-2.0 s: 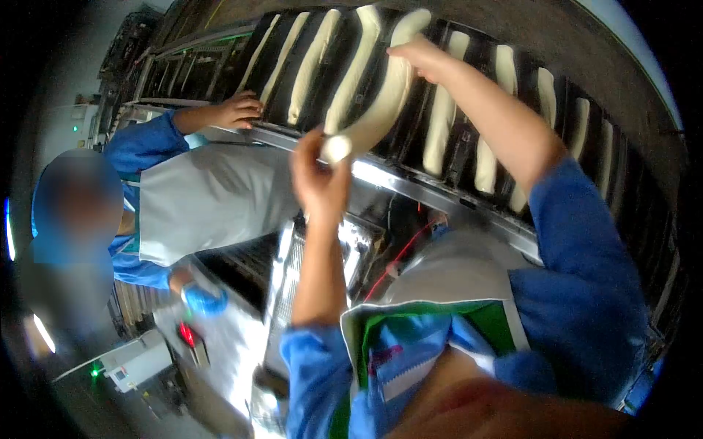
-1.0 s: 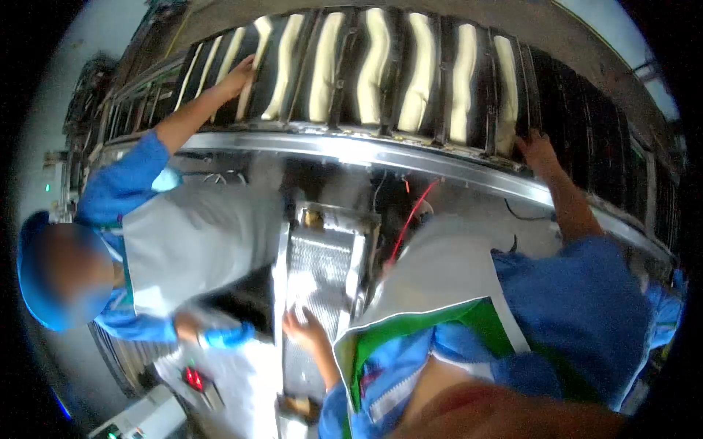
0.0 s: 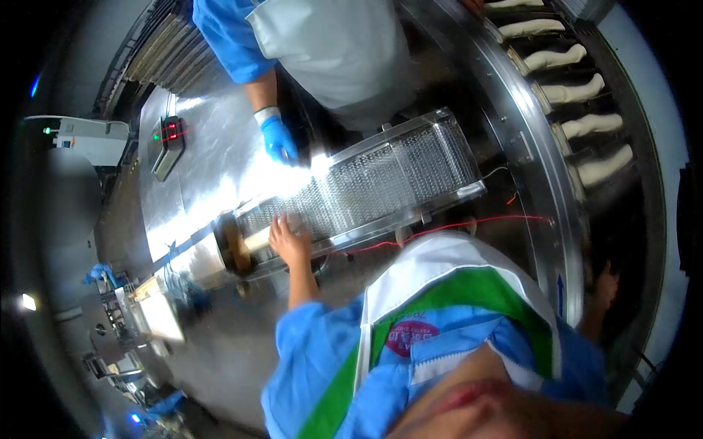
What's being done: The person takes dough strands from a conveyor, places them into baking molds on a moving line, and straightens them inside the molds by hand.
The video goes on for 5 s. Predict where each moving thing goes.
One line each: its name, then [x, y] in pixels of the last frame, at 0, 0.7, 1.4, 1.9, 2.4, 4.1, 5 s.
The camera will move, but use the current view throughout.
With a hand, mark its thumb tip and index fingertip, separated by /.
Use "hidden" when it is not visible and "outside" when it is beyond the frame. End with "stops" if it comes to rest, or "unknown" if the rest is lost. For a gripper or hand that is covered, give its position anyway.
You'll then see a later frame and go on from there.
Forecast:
pale dough strand: [259, 238] [287, 208] [634, 204] [612, 182] [605, 177] [602, 168] [602, 168]
left hand: [301, 228]/[284, 217] [299, 214]/[288, 206] [611, 232]/[623, 198] [512, 207]/[523, 189] [432, 274]/[427, 258] [279, 292]/[268, 284] outside/[218, 394]
right hand: [600, 271]/[608, 267] [601, 247]/[612, 243] [648, 188]/[641, 178] [604, 193]/[599, 180] [595, 192]/[597, 187] [569, 301]/[588, 293] [570, 312]/[587, 303]

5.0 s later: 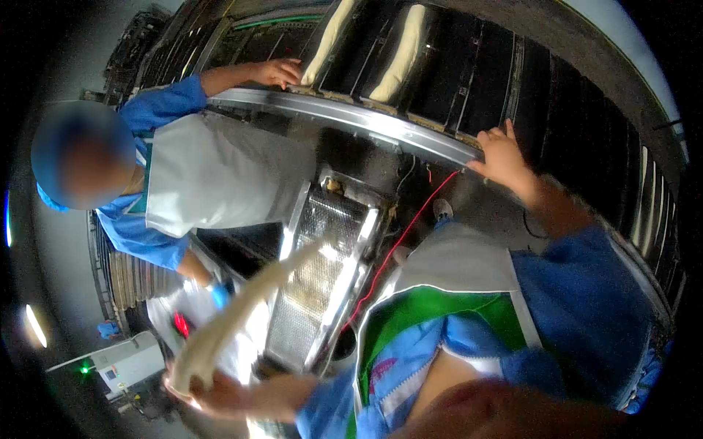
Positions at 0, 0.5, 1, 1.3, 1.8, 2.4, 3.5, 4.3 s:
pale dough strand: [242, 307] [445, 44] [438, 33] [423, 39] [423, 32] [390, 39] stops
left hand: [181, 378]/[169, 364] [437, 99]/[437, 79] [424, 89]/[429, 86] [365, 142]/[369, 129] [335, 265]/[327, 253] [300, 322]/[285, 321] [282, 343]/[266, 348] [282, 350]/[269, 345]
right hand: [474, 165]/[482, 140] [485, 158]/[492, 136] [477, 132]/[484, 114] [449, 96]/[454, 90] [419, 71]/[412, 71] [439, 101]/[451, 92] [440, 116]/[452, 92] [439, 116]/[451, 93]

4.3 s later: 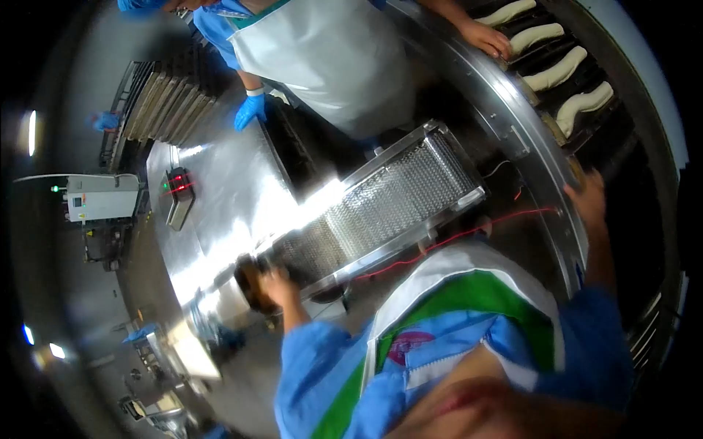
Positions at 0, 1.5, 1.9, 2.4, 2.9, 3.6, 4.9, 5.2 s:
pale dough strand: hidden [612, 96] [594, 95] [581, 91] [581, 91] hidden hidden hidden
left hand: [285, 279]/[275, 268] [579, 96]/[569, 69] [558, 110]/[557, 110] [466, 191]/[467, 175] [385, 295]/[377, 285] [352, 254]/[347, 245] [322, 277]/[306, 272] [315, 279]/[298, 274]
right hand: [568, 188]/[586, 179] [555, 173]/[566, 151] [580, 160]/[583, 145] [572, 159]/[574, 143] [505, 87]/[512, 68] [580, 218]/[596, 208] [568, 211]/[583, 201] [566, 207]/[580, 196]

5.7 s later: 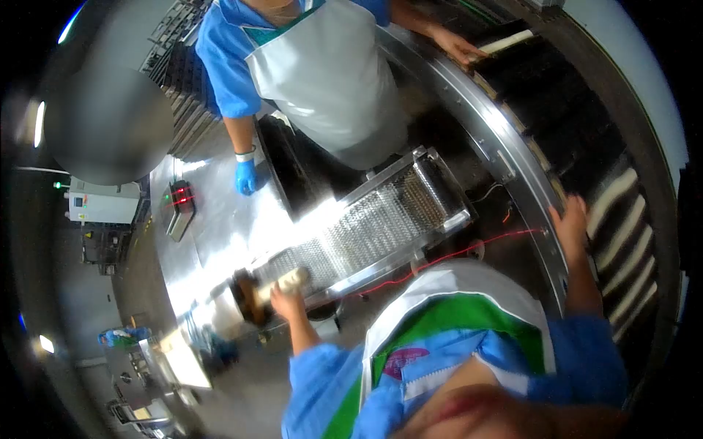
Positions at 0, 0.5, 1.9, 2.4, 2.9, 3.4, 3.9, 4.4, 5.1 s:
pale dough strand: [279, 285] [280, 287] [573, 107] [566, 104] [562, 110] [500, 80] stops
left hand: [292, 286]/[276, 282] [318, 267]/[317, 254] [560, 124]/[562, 121] [557, 122]/[560, 108] [554, 137]/[557, 128] [333, 254]/[328, 244] [292, 284]/[276, 276] [287, 283]/[267, 276] [285, 268]/[277, 258]
right hand: [556, 210]/[569, 199] [558, 214]/[573, 203] [580, 229]/[590, 217] [578, 231]/[588, 220] [567, 235]/[579, 230] [544, 216]/[560, 209] [537, 213]/[557, 209] [529, 200]/[549, 189] [514, 170]/[532, 158]

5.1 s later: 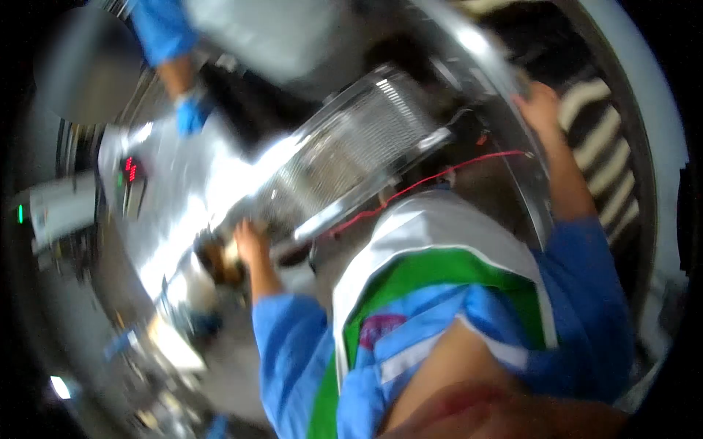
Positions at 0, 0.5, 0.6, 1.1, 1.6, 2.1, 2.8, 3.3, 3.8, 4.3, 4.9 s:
pale dough strand: [231, 252] [273, 180] [351, 84] [532, 43] [509, 17] stops
left hand: [256, 233]/[244, 223] [156, 255]/[140, 225] [175, 154]/[158, 102] [513, 57]/[520, 46] [487, 36]/[489, 35] [292, 200]/[284, 194] [244, 227]/[226, 228] [237, 220]/[221, 216] [231, 224]/[221, 229] [237, 232]/[220, 224] [233, 226]/[222, 214]
right hand: [515, 95]/[533, 83] [512, 108]/[527, 96] [512, 109]/[527, 97] [531, 123]/[542, 111] [526, 100]/[536, 89] [493, 66]/[505, 44] [542, 105]/[556, 92] [570, 141]/[584, 139] [575, 155]/[589, 154] [573, 152]/[584, 153] [557, 117]/[568, 117]

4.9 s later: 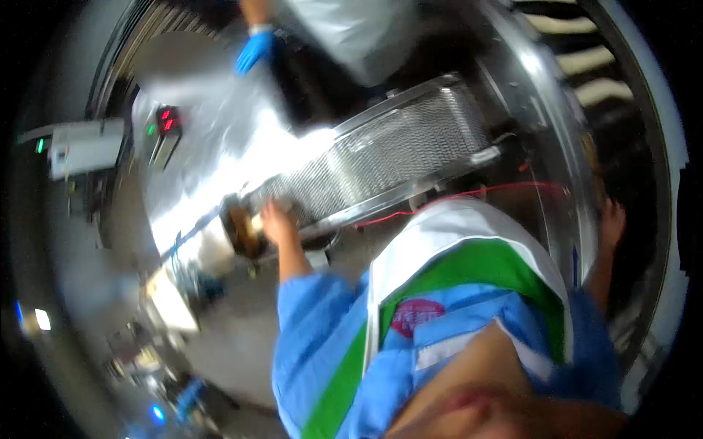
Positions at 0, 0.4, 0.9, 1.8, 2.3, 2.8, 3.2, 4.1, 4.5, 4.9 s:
pale dough strand: [259, 222] [260, 204] [383, 74] [630, 107] [617, 99] stops
left hand: [282, 215]/[273, 200] [271, 206]/[254, 201] [232, 82]/[211, 54] [599, 108]/[601, 104] [356, 213]/[343, 202] [304, 248]/[286, 244] [283, 251]/[261, 243] [259, 257]/[241, 248] [259, 247]/[244, 236] [272, 222]/[260, 214]
right hand: [608, 200]/[616, 200] [614, 218]/[623, 223] [615, 209]/[614, 222] [601, 176]/[609, 173] [600, 176]/[613, 170] [596, 145]/[610, 148] [596, 148]/[609, 151] [598, 156]/[612, 160] stops

